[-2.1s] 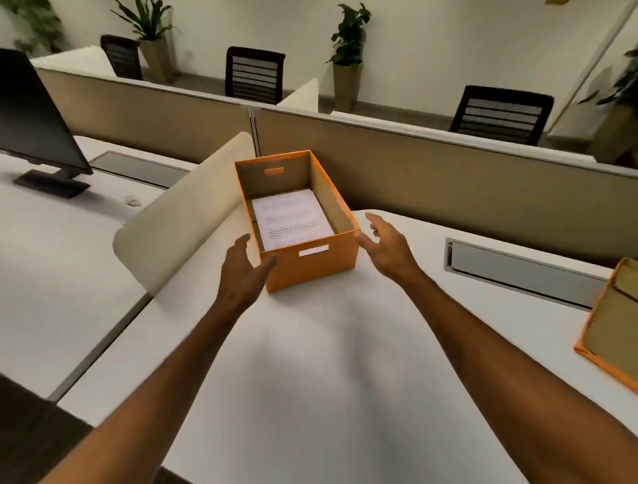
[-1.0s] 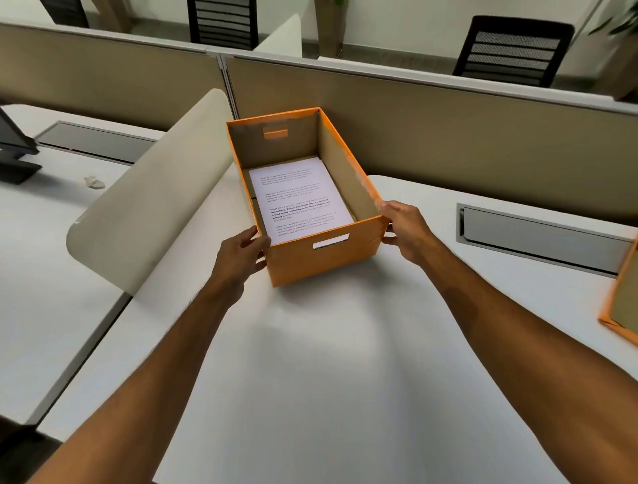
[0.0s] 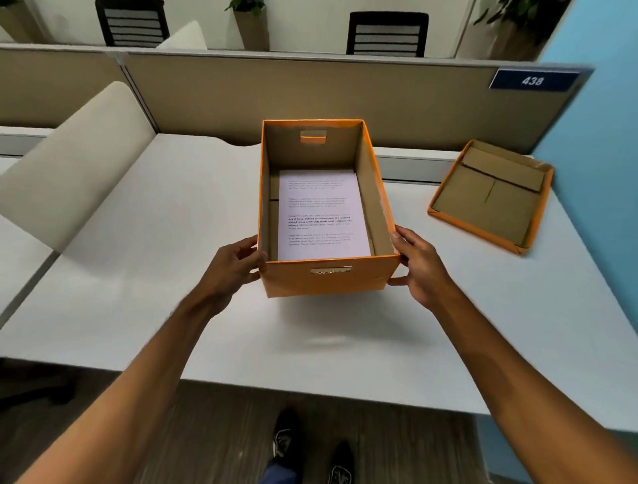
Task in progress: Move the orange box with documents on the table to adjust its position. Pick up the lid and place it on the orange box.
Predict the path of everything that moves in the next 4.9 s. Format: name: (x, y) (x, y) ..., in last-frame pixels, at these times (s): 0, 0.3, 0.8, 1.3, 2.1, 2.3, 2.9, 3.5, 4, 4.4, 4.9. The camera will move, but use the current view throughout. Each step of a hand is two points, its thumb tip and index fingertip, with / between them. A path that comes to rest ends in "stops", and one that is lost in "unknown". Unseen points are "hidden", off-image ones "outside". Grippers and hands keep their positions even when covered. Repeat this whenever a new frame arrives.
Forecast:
orange cardboard box with documents: (325, 210) (354, 238) (359, 270) (355, 304) stops
orange cardboard lid: (492, 195) (492, 195) (492, 195) (492, 195) (492, 195) (492, 195) (479, 201) (484, 194) (492, 186) (461, 177) (385, 171)
left hand: (267, 254)/(277, 239) (289, 277)/(299, 261) (292, 306)/(294, 288) (298, 307)/(282, 279) (453, 187)/(445, 173) (482, 192)/(472, 177) (475, 230)/(483, 225) (476, 218)/(482, 217) (474, 171)/(452, 161) (406, 170)/(407, 176) (334, 189)/(341, 179)
right hand: (397, 235)/(390, 227) (424, 271)/(416, 261) (428, 311)/(424, 299) (439, 316)/(433, 307) (525, 247)/(522, 242) (534, 238)/(533, 235) (530, 242)/(531, 237) (542, 225)/(537, 221) (558, 234)/(549, 227) (542, 239)/(532, 228) (493, 228)/(479, 220)

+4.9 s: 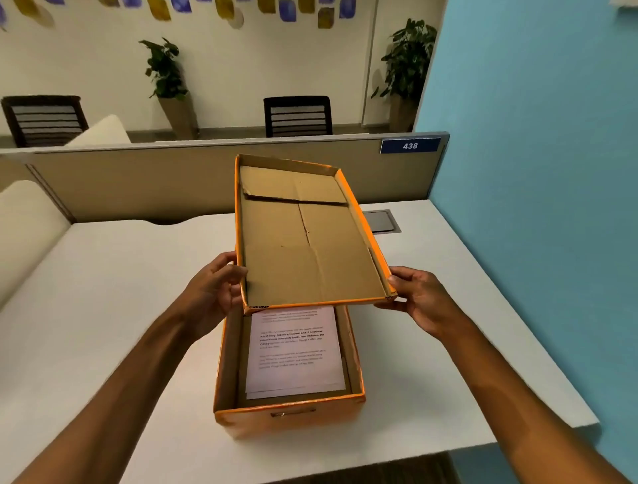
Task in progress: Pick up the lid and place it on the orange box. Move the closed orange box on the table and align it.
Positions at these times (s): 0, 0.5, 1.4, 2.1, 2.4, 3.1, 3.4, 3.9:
orange cardboard lid: (304, 234) (275, 226) (281, 203) (268, 202) (277, 228) (287, 301) (289, 313) (289, 317)
left hand: (246, 266)/(253, 255) (241, 274)/(227, 257) (249, 305)/(239, 296) (209, 302)/(207, 286) (202, 310)/(200, 293) (219, 361)/(218, 350) (222, 370)/(224, 360) (223, 368)/(225, 357)
right hand: (390, 276)/(379, 270) (310, 328)/(311, 286) (309, 272)/(321, 258) (339, 282)/(357, 262) (356, 295)/(363, 285) (358, 352)/(359, 347) (358, 354)/(361, 349) (356, 359)/(359, 354)

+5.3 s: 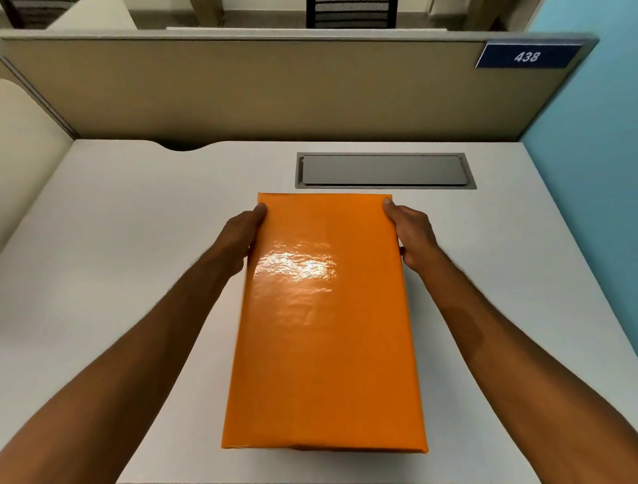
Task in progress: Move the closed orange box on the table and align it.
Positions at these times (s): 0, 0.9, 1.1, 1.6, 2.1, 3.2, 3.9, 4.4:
orange cardboard box with documents: (325, 449) (325, 449) (325, 449) (321, 447) (317, 445) (122, 314) (59, 247) (47, 240)
orange cardboard lid: (325, 309) (328, 311) (327, 316) (322, 327) (320, 323) (110, 211) (48, 163) (36, 153)
left hand: (262, 202)/(262, 214) (269, 246)/(250, 229) (266, 293)/(250, 261) (263, 347)/(248, 292) (257, 341)/(241, 290) (33, 218)/(39, 204) outside outside
right hand: (387, 199)/(382, 211) (382, 239)/(390, 228) (388, 276)/(399, 257) (391, 335)/(407, 305) (384, 341)/(400, 301) (163, 221)/(191, 196) (90, 173)/(120, 158) (78, 162)/(109, 147)

